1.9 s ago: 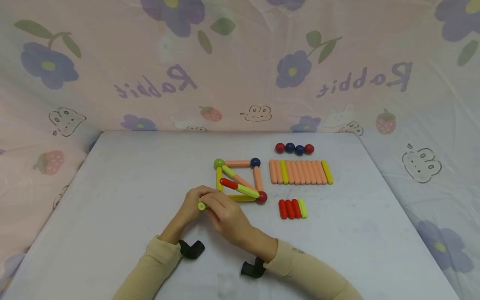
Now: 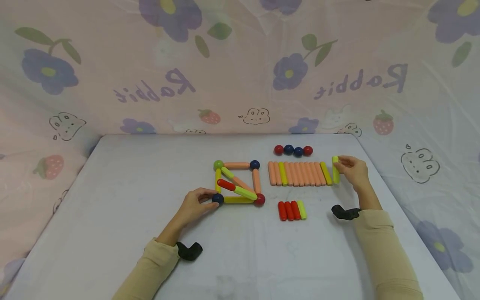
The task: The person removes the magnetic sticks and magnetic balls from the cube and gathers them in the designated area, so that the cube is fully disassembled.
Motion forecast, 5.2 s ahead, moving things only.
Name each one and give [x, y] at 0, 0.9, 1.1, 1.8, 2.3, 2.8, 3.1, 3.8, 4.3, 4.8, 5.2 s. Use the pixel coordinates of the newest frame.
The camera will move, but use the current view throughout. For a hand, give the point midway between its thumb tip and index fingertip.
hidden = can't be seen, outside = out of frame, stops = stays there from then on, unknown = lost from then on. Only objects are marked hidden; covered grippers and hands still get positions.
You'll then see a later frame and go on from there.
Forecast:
short red magnetic stick: [226, 185] [226, 185] [226, 185] [226, 185] [226, 185] [226, 185] [227, 182] [243, 171] [282, 184] [306, 200] [308, 208]
right hand: [340, 160] [337, 166] [333, 167] [274, 184] [237, 190] [228, 187] [230, 186] [243, 177] [284, 187] [309, 204] [312, 213]

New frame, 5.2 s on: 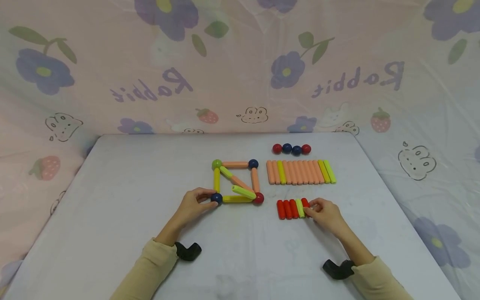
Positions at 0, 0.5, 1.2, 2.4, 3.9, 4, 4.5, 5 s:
long lime-green magnetic stick: [245, 193] [245, 193] [244, 192] [261, 178] [338, 168] [338, 169] [334, 172] [335, 172]
right hand: [310, 211] [290, 204] [253, 197] [264, 188] [344, 177] [344, 178] [342, 180] [330, 180]

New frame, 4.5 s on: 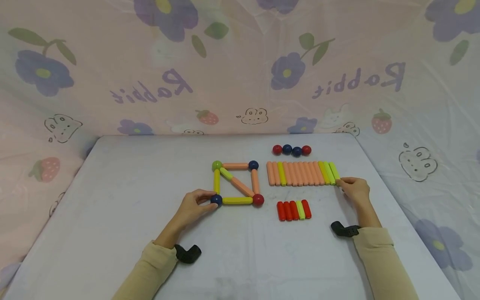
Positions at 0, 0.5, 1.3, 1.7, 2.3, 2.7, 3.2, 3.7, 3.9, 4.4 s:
red magnetic ball: [258, 201] [258, 201] [258, 201] [258, 200] [258, 199] [258, 198] [261, 198] [287, 175] [301, 167] [318, 153]
right hand: [343, 181] [331, 182] [268, 201] [258, 202] [256, 201] [254, 201] [256, 202] [287, 174] [302, 164] [321, 151]

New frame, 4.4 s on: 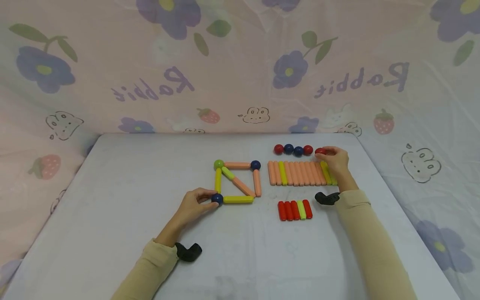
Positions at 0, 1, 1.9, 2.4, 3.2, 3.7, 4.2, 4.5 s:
long yellow magnetic stick: [239, 199] [239, 199] [239, 199] [239, 199] [237, 200] [241, 200] [268, 195] [292, 184]
right hand: [323, 151] [322, 149] [294, 170] [249, 197] [228, 200] [232, 199] [261, 190] [287, 179]

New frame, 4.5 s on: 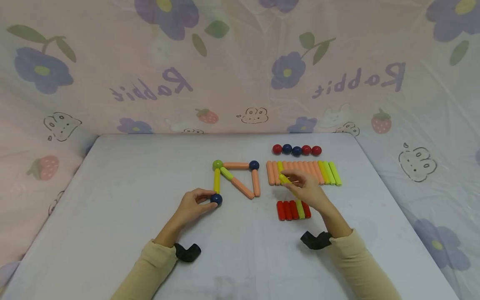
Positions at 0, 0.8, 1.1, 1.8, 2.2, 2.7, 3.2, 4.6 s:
long yellow magnetic stick: [290, 183] [339, 172] [347, 172] [341, 174] stops
right hand: [285, 179] [339, 162] [347, 164] [344, 166] [346, 166] [318, 169] [280, 177] [258, 176]

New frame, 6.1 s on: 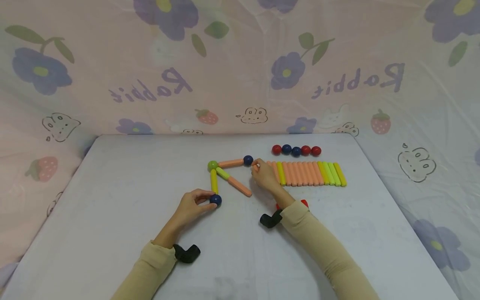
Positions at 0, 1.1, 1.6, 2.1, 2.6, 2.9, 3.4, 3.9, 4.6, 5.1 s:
long peach magnetic stick: [260, 174] [329, 175] [347, 172] stops
right hand: [255, 167] [327, 167] [348, 164] [348, 166] [350, 168] [346, 168] [308, 176] [259, 191] [232, 180] [231, 181]

